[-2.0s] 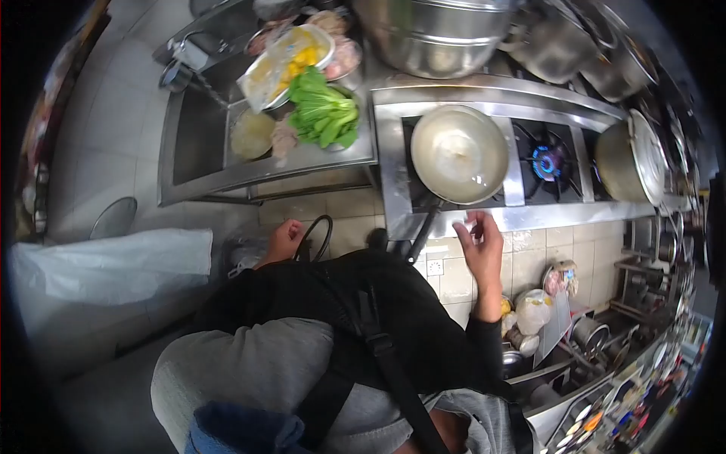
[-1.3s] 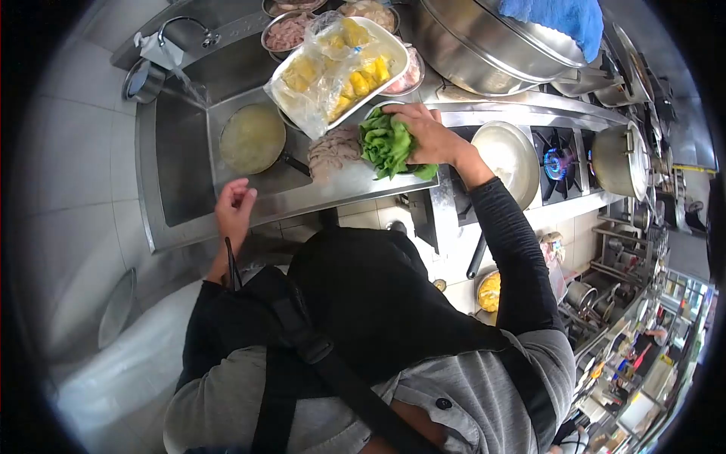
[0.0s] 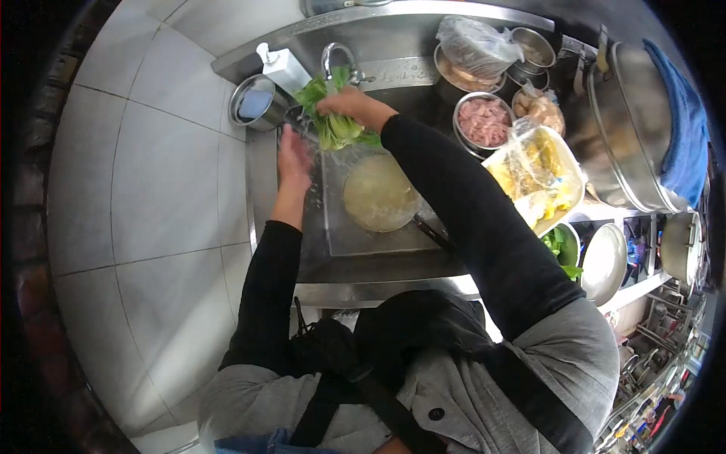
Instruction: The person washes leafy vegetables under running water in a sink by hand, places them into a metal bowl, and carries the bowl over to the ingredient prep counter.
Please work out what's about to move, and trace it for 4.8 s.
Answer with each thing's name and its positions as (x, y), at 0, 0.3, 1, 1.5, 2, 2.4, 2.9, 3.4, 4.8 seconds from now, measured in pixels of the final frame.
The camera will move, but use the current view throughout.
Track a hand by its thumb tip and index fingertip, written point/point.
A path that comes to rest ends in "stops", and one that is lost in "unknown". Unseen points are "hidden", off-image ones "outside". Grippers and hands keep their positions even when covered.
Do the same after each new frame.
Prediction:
bunch of bok choy: (332, 113) (338, 110) (360, 110) (363, 182) (396, 154) (379, 189) (389, 202) (390, 196) (390, 196)
bunch of bok choy: hidden hidden hidden (553, 252) (553, 252) (553, 252) (553, 252) (553, 252) (610, 239)
deep metal bowl: (561, 246) (561, 246) (561, 246) (561, 246) (561, 246) (561, 246) (561, 246) hidden (552, 269)
left hand: (284, 122)/(297, 122) (321, 108)/(345, 103) (353, 114)/(367, 111) (368, 183)/(369, 186) (401, 155)/(408, 158) (378, 183)/(371, 185) (396, 183)/(402, 181) (394, 142)/(388, 139) (514, 283)/(528, 277)
right hand: (324, 113)/(319, 108) (315, 119)/(315, 106) (410, 201)/(415, 188) (545, 297)/(546, 294) (552, 294)/(553, 292) (525, 296)/(525, 295) (506, 303)/(506, 301) (515, 322)/(515, 323) (612, 256)/(613, 242)

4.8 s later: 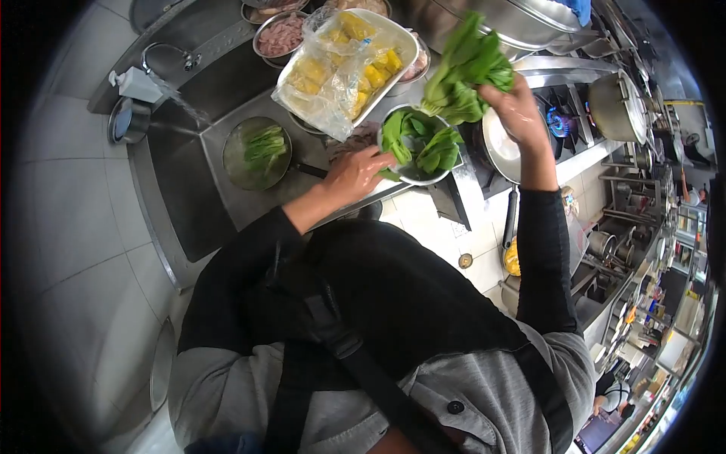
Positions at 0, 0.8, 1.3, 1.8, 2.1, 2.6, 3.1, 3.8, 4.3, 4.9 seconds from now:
bunch of bok choy: (465, 70) (396, 139) stops
bunch of bok choy: (422, 145) (193, 107) (192, 91) (181, 123) (187, 111) (207, 128) (202, 50) outside (419, 0) (173, 68)
deep metal bowl: (417, 144) (203, 115) (193, 94) (181, 125) (192, 107) (202, 118) (211, 109) (163, 129) (317, 36) (292, 51)
left hand: (374, 176)/(388, 163) (193, 124)/(189, 116) (181, 135)/(179, 120) (176, 157)/(174, 144) (185, 148)/(186, 130) (194, 151)/(196, 135) (200, 107)/(198, 101) (138, 162)/(147, 161) (289, 90)/(304, 64) (150, 64)/(189, 39)
right hand: (477, 87)/(471, 72) (293, 165)/(298, 131) (189, 112)/(198, 101) (181, 121)/(179, 120) (193, 129)/(190, 128) (204, 147)/(212, 136) (190, 60)/(193, 57) outside outside (135, 49)/(150, 67)

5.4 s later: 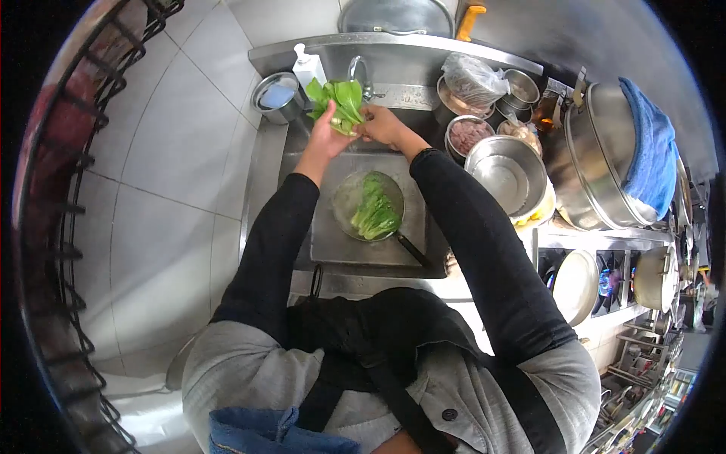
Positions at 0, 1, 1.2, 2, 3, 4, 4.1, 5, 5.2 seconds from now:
bunch of bok choy: (338, 104) (372, 105) (365, 106) (372, 118) (372, 121) (365, 115) (371, 113) (387, 117) (388, 112)
left hand: (332, 102)/(352, 103) (374, 115)/(371, 112) (365, 124)/(363, 120) (361, 125)/(366, 126) (362, 127)/(362, 130) (350, 110)/(357, 111) (353, 107)/(361, 109) (365, 101)/(379, 108) (372, 108)/(381, 110)
right hand: (355, 129)/(358, 114) (379, 116)/(378, 116) (373, 116)/(374, 118) (377, 126)/(381, 124) (371, 133)/(375, 122) (356, 128)/(358, 125) (360, 128)/(361, 123) (369, 129)/(372, 127) (370, 125)/(374, 122)

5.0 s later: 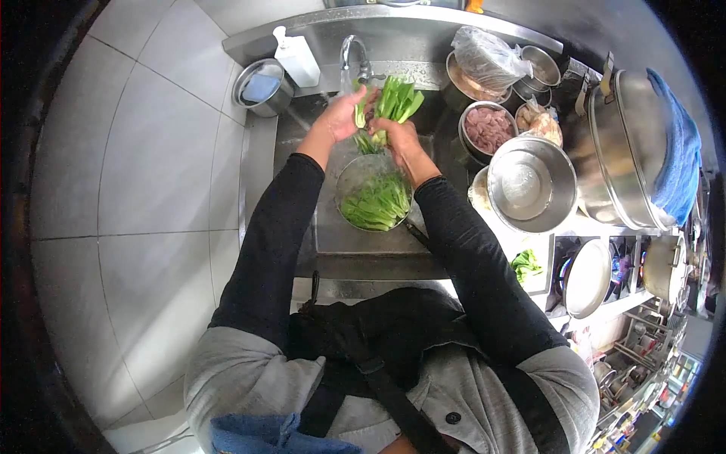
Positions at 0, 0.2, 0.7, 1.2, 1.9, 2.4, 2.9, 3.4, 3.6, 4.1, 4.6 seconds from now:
bunch of bok choy: (391, 104) (392, 99) (400, 109) (412, 229) (413, 219) (422, 172) (383, 130) (368, 120) (366, 136) (371, 130) (536, 180)
left hand: (364, 88)/(381, 94) (373, 95)/(384, 97) (371, 122)/(374, 115) (336, 152)/(344, 143) (359, 145)/(367, 149) (366, 139)/(373, 139) (349, 137)/(347, 137) (346, 129)/(357, 126) (357, 149)/(369, 149) (380, 142)/(401, 134) (549, 195)/(527, 148)
right hand: (371, 121)/(374, 117) (372, 116)/(376, 111) (375, 118)/(373, 120) (402, 248)/(405, 243) (405, 251)/(407, 251) (399, 186)/(403, 179) (363, 139)/(364, 139) (359, 146)/(361, 130) (362, 165)/(370, 140) (395, 177)/(395, 152) (580, 275)/(583, 254)

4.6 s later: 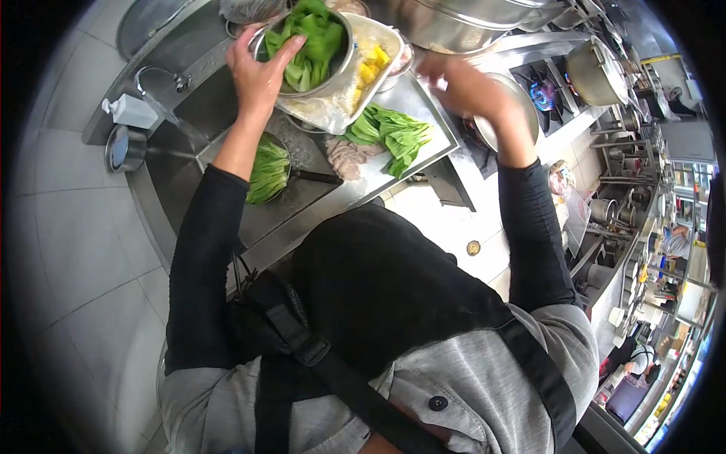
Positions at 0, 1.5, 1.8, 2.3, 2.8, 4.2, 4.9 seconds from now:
bunch of bok choy: (391, 134) (169, 125) (181, 99) (178, 106) (172, 115) (182, 110) (208, 103)
left hand: (298, 43)/(257, 32) (161, 126)/(178, 121) (180, 98)/(194, 100) (171, 111)/(185, 106) (168, 115)/(180, 115) (186, 114)/(187, 111) (193, 110)/(201, 106)
right hand: (430, 89)/(419, 69) (176, 131)/(180, 125) (187, 118)/(191, 108) (184, 109)/(187, 109) (180, 112)/(183, 116) (195, 107)/(195, 104) (205, 110)/(210, 104)

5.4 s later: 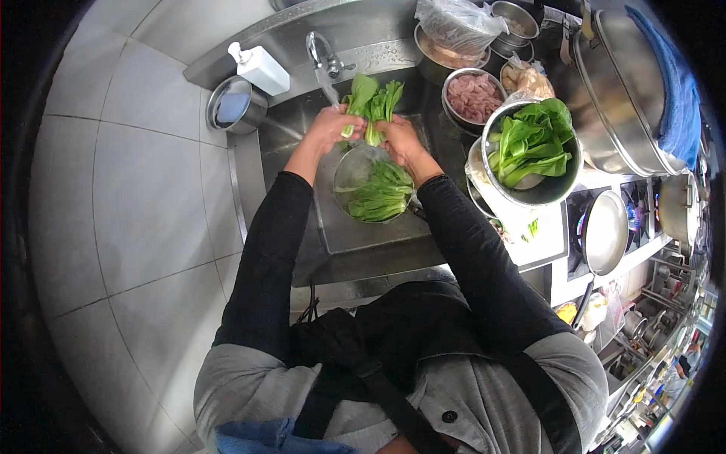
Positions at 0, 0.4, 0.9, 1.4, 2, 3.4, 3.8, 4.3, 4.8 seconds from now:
bunch of bok choy: (372, 106) (369, 101) (382, 99) (379, 114) (411, 194) (539, 152) (518, 149) stops
bunch of bok choy: (531, 229) (531, 229) (531, 229) (531, 229) (531, 229) (531, 229) (531, 229) (492, 269) (314, 111)
left hand: (363, 121)/(362, 116) (356, 112)/(355, 109) (364, 107)/(365, 108) (369, 122)/(371, 119) (351, 146)/(348, 143) (530, 189)/(520, 156) (491, 172)/(485, 134) (336, 85)/(339, 84) (323, 120)/(337, 116)
right hand: (373, 122)/(371, 119) (374, 116)/(372, 112) (373, 121)/(376, 111) (368, 135)/(366, 124) (408, 222)/(405, 208) (541, 209)/(566, 162) (538, 242)/(554, 212) (512, 284)/(509, 267) (335, 133)/(343, 130)

